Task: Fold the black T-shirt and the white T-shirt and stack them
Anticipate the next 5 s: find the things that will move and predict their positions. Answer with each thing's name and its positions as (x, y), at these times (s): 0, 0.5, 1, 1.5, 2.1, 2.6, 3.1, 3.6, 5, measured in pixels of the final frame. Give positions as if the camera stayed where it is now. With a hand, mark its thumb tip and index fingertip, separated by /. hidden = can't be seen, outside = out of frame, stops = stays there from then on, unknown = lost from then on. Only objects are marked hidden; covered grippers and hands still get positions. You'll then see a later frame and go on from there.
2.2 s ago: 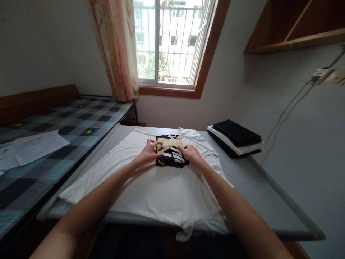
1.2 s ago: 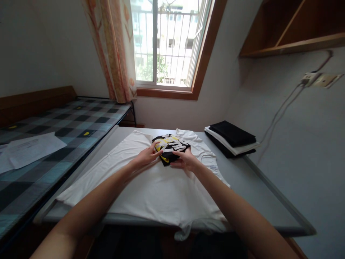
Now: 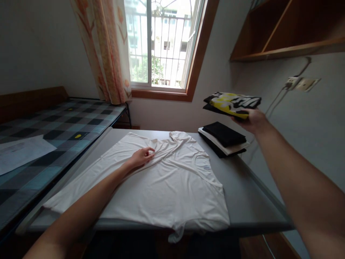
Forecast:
black T-shirt with yellow and white print: (232, 104) (224, 132) stops
white T-shirt: (154, 177) (154, 177) (156, 175) (154, 159) (154, 149) (152, 150) (153, 150) (154, 143) (153, 142)
left hand: (154, 155)/(155, 153) (151, 151)/(152, 150) (141, 147)/(136, 141) (129, 138)/(122, 134) (126, 129)/(124, 128) (123, 152)/(116, 144) unknown
right hand: (237, 111)/(232, 110) (234, 132)/(248, 127) (185, 155)/(188, 146) (179, 145)/(180, 139) (177, 139)/(178, 134) (181, 139)/(183, 140) (179, 155)/(181, 148) (182, 147)/(183, 142) (190, 150)/(191, 146)

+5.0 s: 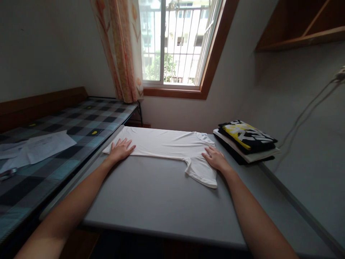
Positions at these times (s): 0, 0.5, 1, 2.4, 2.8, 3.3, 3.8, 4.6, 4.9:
left hand: (135, 146)/(132, 140) (133, 145)/(130, 140) (141, 149)/(142, 145) (192, 154)/(189, 157) (188, 151)/(187, 153) (181, 152)/(183, 151) (191, 149)/(191, 150) (187, 147)/(188, 144) (190, 154)/(189, 152)
right hand: (203, 153)/(204, 148) (200, 155)/(205, 159) (200, 178)/(201, 171) (208, 176)/(200, 164) (205, 155)/(204, 156) (206, 153)/(207, 155) (205, 153)/(205, 154) (209, 151)/(210, 153) (209, 151)/(210, 153)

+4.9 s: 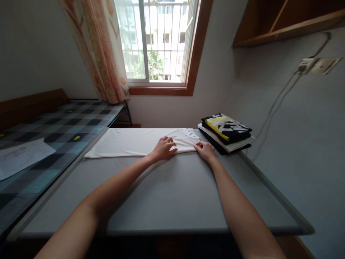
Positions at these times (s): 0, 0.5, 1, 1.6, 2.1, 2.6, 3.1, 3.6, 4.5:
left hand: (175, 149)/(175, 148) (170, 155)/(171, 158) (166, 149)/(168, 150) (122, 151)/(121, 144) (120, 157)/(123, 153) (101, 157)/(105, 155) (88, 153)/(87, 151) (79, 156)/(79, 154) (92, 147)/(91, 146)
right hand: (194, 145)/(195, 147) (197, 146)/(197, 145) (174, 151)/(173, 143) (173, 153)/(173, 145) (189, 152)/(189, 152) (193, 151)/(190, 150) (197, 149)/(193, 149) (203, 153)/(198, 154) (197, 148)/(195, 147)

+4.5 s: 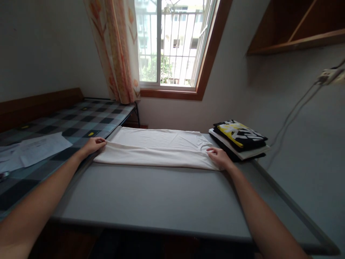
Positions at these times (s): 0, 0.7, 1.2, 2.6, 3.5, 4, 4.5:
left hand: (108, 143)/(106, 143) (112, 151)/(110, 144) unknown
right hand: (209, 153)/(206, 152) (209, 152)/(207, 150) (211, 156)/(210, 154) (207, 154)/(206, 154) (212, 155)/(212, 155) (189, 160)/(188, 153) (195, 158)/(193, 151)

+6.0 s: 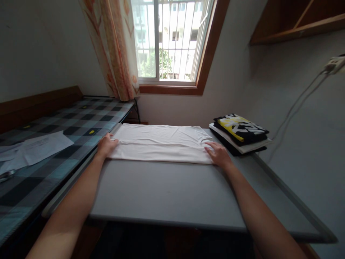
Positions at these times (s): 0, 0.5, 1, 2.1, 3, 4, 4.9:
left hand: (117, 140)/(113, 135) (113, 139)/(114, 133) (115, 140)/(118, 135) (132, 142)/(124, 136) unknown
right hand: (206, 148)/(204, 144) (213, 146)/(210, 144) (210, 148)/(208, 145) (193, 154)/(192, 147) (193, 155)/(192, 147) (194, 155)/(193, 148) (213, 150)/(212, 151)

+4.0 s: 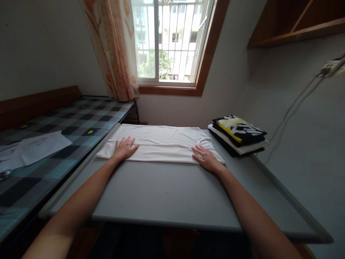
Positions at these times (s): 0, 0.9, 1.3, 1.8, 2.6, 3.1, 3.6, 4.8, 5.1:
white T-shirt: (160, 144) (160, 144) (161, 143) (161, 143) (160, 143) (159, 148) (159, 154) (158, 160) (158, 160)
right hand: (193, 156)/(192, 148) (212, 151)/(211, 151) (212, 149)/(212, 150) (212, 149)/(211, 149) (195, 153)/(195, 146) (197, 162)/(196, 152) (194, 150)/(195, 144) (192, 131)/(192, 131) (188, 129)/(190, 126)

